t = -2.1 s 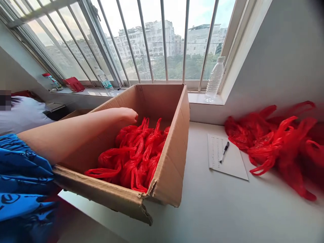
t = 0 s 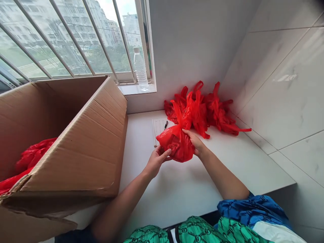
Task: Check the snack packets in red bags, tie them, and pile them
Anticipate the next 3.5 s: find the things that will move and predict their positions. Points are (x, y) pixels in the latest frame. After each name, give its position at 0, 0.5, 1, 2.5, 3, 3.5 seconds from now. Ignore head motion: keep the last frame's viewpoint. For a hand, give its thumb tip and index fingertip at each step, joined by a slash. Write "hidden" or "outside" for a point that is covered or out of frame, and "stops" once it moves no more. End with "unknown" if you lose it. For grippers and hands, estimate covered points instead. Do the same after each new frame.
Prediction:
knotted red plastic bag: (177, 143) (172, 143) (169, 160) (167, 160) stops
left hand: (171, 149)/(172, 142) (158, 148)/(160, 140) (158, 150)/(157, 151) (166, 156)/(168, 148) (168, 158)/(169, 146) (169, 159)/(169, 146)
right hand: (181, 130)/(177, 132) (177, 140)/(175, 138) (179, 155)/(178, 151) (166, 163)/(166, 146) stops

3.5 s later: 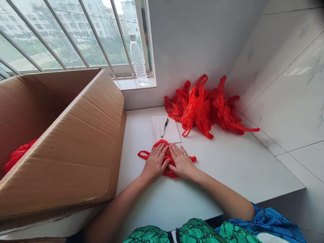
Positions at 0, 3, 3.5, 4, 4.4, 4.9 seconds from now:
knotted red plastic bag: hidden hidden (219, 110) (221, 118) (185, 140) (175, 149)
left hand: (169, 160)/(169, 146) (32, 113)/(33, 105) unknown
right hand: (167, 164)/(168, 147) (173, 154)/(174, 158) (203, 122)/(199, 128) (220, 113)/(219, 115) (199, 130)/(194, 134) (186, 136)/(178, 139)

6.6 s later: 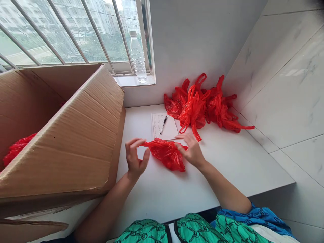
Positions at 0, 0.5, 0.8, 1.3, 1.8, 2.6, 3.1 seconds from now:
knotted red plastic bag: (168, 154) (164, 154) (163, 154) (164, 154) (164, 153) (173, 159) (173, 159)
left hand: (149, 149)/(147, 140) (164, 157)/(165, 143) (164, 157)/(165, 143) (164, 158)/(164, 143) (164, 157)/(165, 143) (166, 155)/(169, 144) (163, 154)/(167, 145)
right hand: (177, 145)/(175, 138) (163, 168)/(162, 145) (163, 167)/(162, 145) (163, 167)/(162, 145) (163, 167)/(161, 146) (181, 143)/(178, 138) (182, 142)/(179, 139)

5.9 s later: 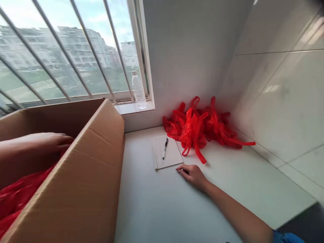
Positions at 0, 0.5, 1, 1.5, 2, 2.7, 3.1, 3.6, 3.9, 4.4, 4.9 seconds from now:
knotted red plastic bag: (199, 138) (199, 138) (206, 141) (177, 170) (172, 169) (173, 172) (174, 174) (174, 176) (173, 175) (172, 181) (178, 179)
right hand: (179, 171)/(177, 172) (200, 142)/(199, 142) (210, 139)/(209, 138) (188, 162)/(183, 160) (183, 169)/(188, 172) (187, 164)/(187, 166) (181, 173)/(177, 170) (182, 176)/(178, 172) (183, 186)/(178, 179) (176, 186)/(173, 178) (190, 168)/(187, 165)

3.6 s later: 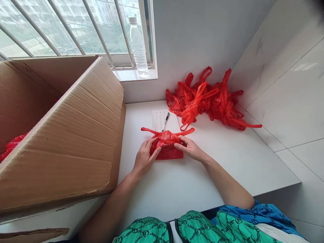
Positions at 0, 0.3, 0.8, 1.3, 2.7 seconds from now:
knotted red plastic bag: (168, 146) (166, 145) (165, 149) (170, 148) (164, 159)
left hand: (160, 148)/(158, 139) (158, 150)/(156, 148) (162, 152)/(161, 152) (158, 152)/(154, 154) (165, 153)/(163, 141)
right hand: (174, 146)/(171, 143) (175, 154)/(170, 148) (168, 154)/(166, 147) (184, 140)/(181, 137) (165, 162)/(160, 145)

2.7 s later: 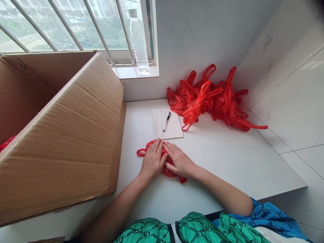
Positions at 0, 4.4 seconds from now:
right hand: (166, 163)/(161, 145) (195, 110)/(200, 110)

